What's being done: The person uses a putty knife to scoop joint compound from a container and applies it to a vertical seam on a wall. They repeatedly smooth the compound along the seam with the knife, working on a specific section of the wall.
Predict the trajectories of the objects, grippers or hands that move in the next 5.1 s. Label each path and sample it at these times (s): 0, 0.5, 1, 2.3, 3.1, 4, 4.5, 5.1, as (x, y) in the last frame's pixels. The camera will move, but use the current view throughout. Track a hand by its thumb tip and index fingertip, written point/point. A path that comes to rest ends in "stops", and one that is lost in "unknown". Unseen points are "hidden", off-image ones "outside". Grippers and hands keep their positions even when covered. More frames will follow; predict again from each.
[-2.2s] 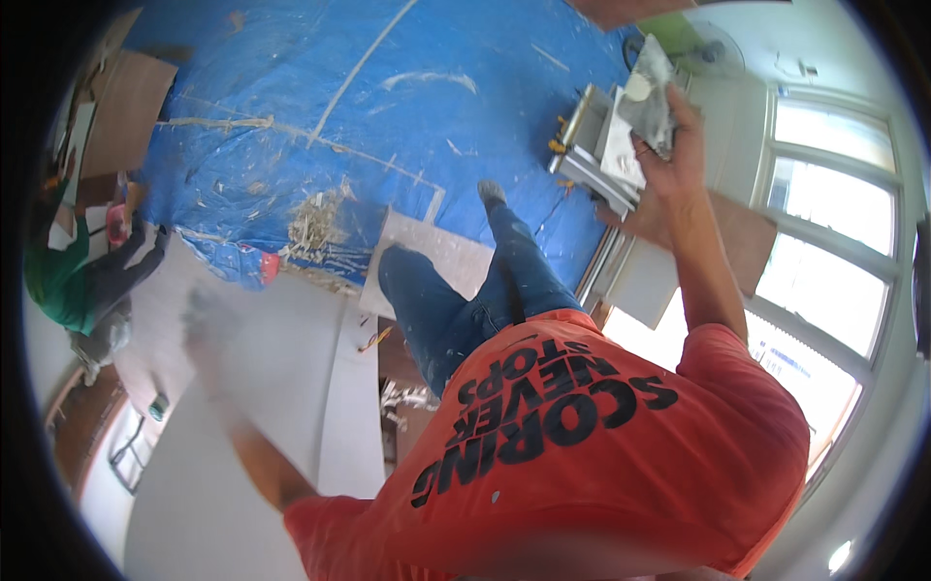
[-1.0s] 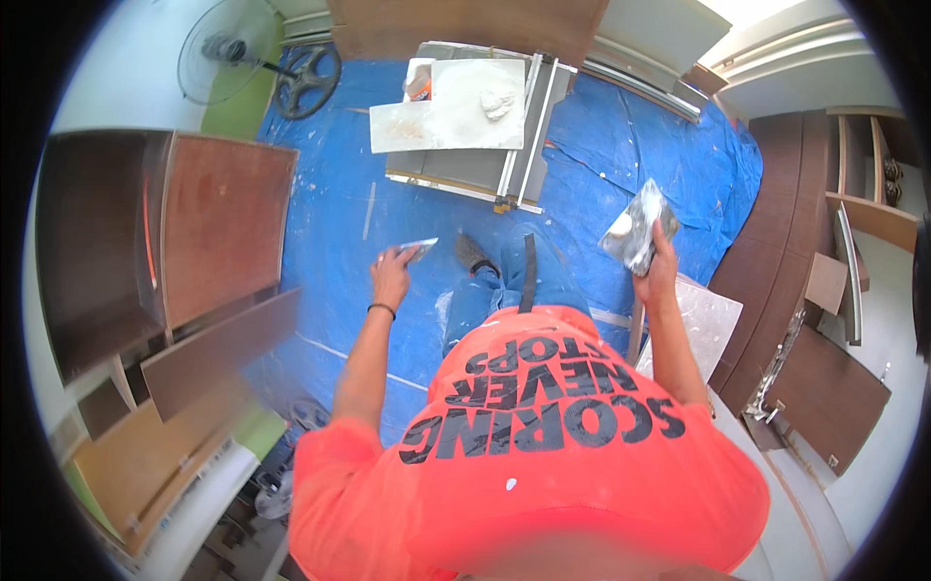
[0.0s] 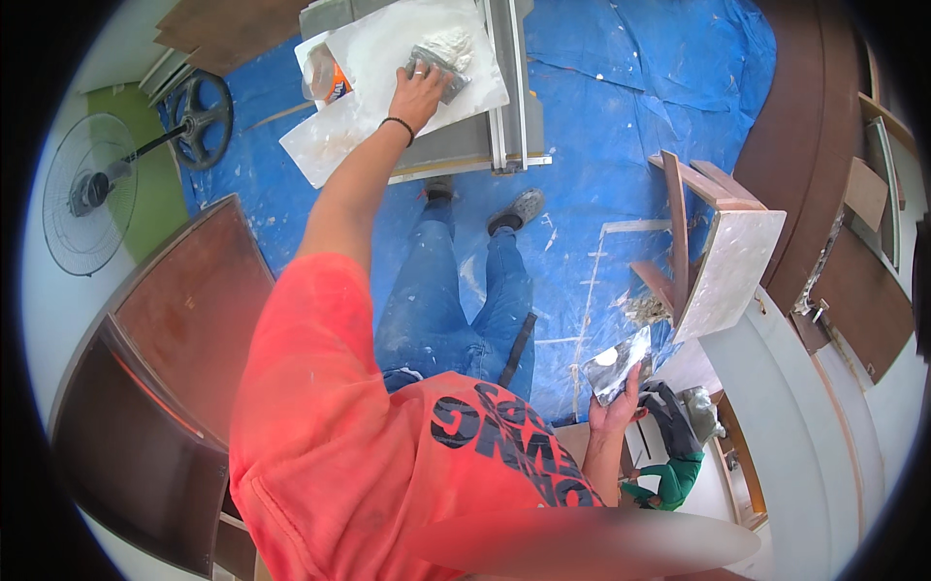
flat steel putty scraper blade: (439, 71) (436, 71) (427, 74) (387, 121) (419, 100) (403, 69) (483, 485) outside
putty-smeared steel scraper plate: (617, 365) (608, 368) (599, 362) (445, 106) (585, 179) (557, 167) (577, 178) (717, 455)
left hand: (430, 89)/(450, 72) (429, 88)/(441, 78) (419, 92)/(425, 87) (371, 148)/(389, 121) (411, 110)/(404, 108) (396, 85)/(391, 72) (447, 490)/(463, 527) (358, 532)/outside
right hand: (640, 366)/(627, 349) (629, 370)/(617, 352) (619, 364)/(607, 346) (479, 81)/(450, 72) (611, 174)/(595, 154) (586, 162)/(570, 143) (611, 227)/(523, 164) (760, 470)/(771, 416)

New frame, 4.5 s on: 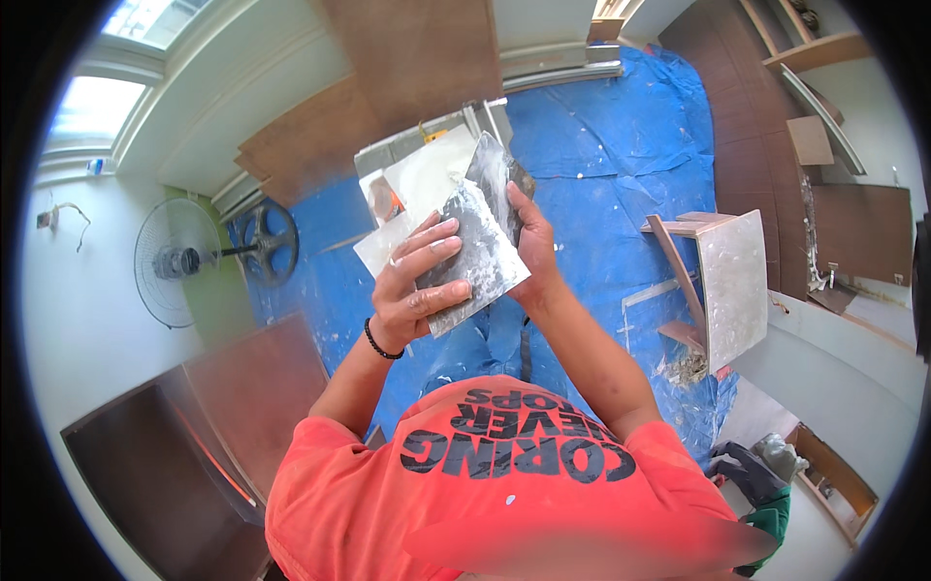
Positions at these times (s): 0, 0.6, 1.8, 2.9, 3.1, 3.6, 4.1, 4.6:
flat steel putty scraper blade: (476, 259) (428, 185) (572, 289) (725, 318) (730, 320) (754, 413) (795, 454) (820, 344)
putty-smeared steel scraper plate: (498, 174) (618, 253) (683, 258) (718, 375) (742, 386) (782, 427) (792, 418) (794, 399)
left hand: (467, 303)/(469, 282) (424, 230)/(419, 190) (541, 274)/(554, 234) (715, 319)/(719, 300) (717, 326)/(722, 311) (767, 399)/(769, 392) (788, 447)/(797, 454) (811, 346)/(820, 343)
right hand: (516, 186)/(480, 177) (661, 252)/(631, 215) (713, 280)/(684, 230) (742, 379)/(736, 351) (760, 394)/(760, 369) (786, 447)/(787, 417) (784, 437)/(789, 412) (799, 419)/(800, 399)

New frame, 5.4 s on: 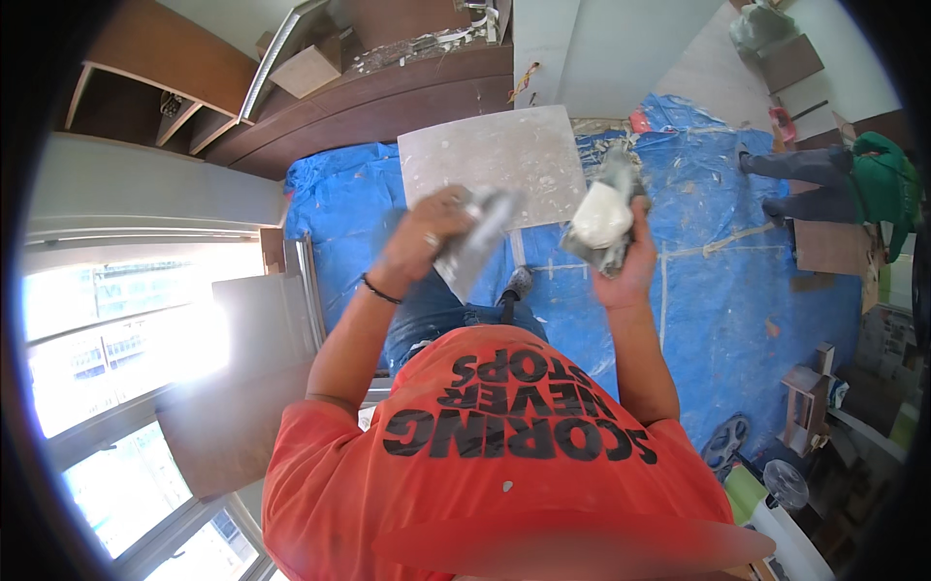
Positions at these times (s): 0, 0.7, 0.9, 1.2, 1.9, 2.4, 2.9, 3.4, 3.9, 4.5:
flat steel putty scraper blade: (480, 235) (409, 112) (441, 112) (463, 135) (481, 134) (479, 140) (480, 123) (433, 107) outside hidden
putty-smeared steel scraper plate: (608, 212) (681, 210) (672, 175) (657, 134) (707, 154) (735, 195) (713, 234) (672, 216) outside hidden
left hand: (462, 204)/(470, 197) (403, 109)/(402, 104) (437, 104)/(437, 105) (450, 131)/(450, 128) (481, 142)/(474, 145) (484, 139)/(479, 137) (473, 136)/(470, 137) (419, 112)/(422, 112) outside unknown
right hand: (640, 205)/(610, 185) (703, 214)/(693, 199) (685, 177)/(675, 162) (665, 131)/(656, 123) (705, 154)/(709, 151) (733, 195)/(736, 193) (711, 234)/(715, 224) (682, 219)/(681, 205) outside unknown

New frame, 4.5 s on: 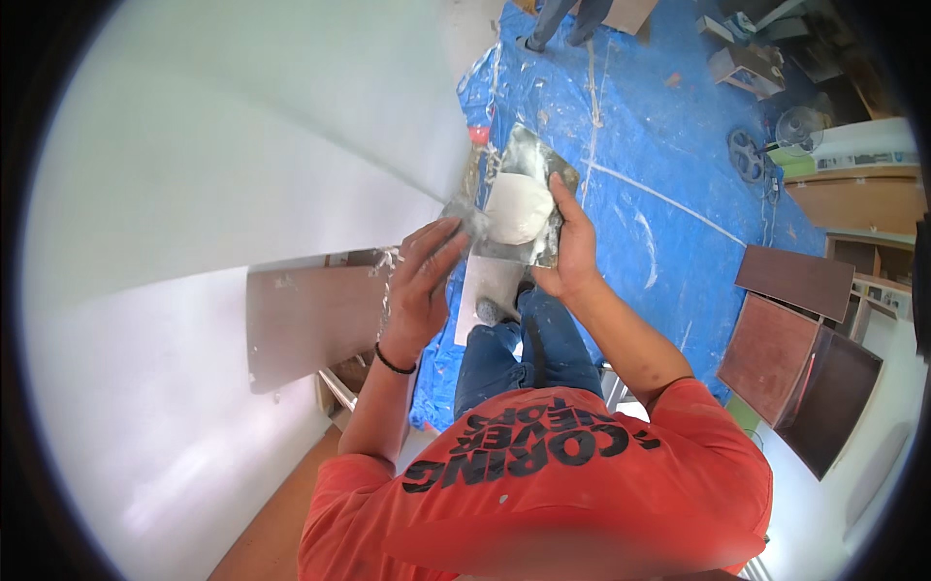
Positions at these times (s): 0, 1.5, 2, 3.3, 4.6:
flat steel putty scraper blade: (464, 218) (470, 192) (708, 192) hidden hidden
putty-smeared steel scraper plate: (527, 198) (717, 127) (742, 120) (742, 227) (756, 257)
left hand: (448, 266)/(462, 233) (467, 216)/(487, 163) (594, 231)/(751, 222) unknown
right hand: (557, 178)/(522, 172) (767, 137)/(730, 91) (786, 128)/(746, 88) (770, 233)/(756, 204) (780, 276)/(772, 247)

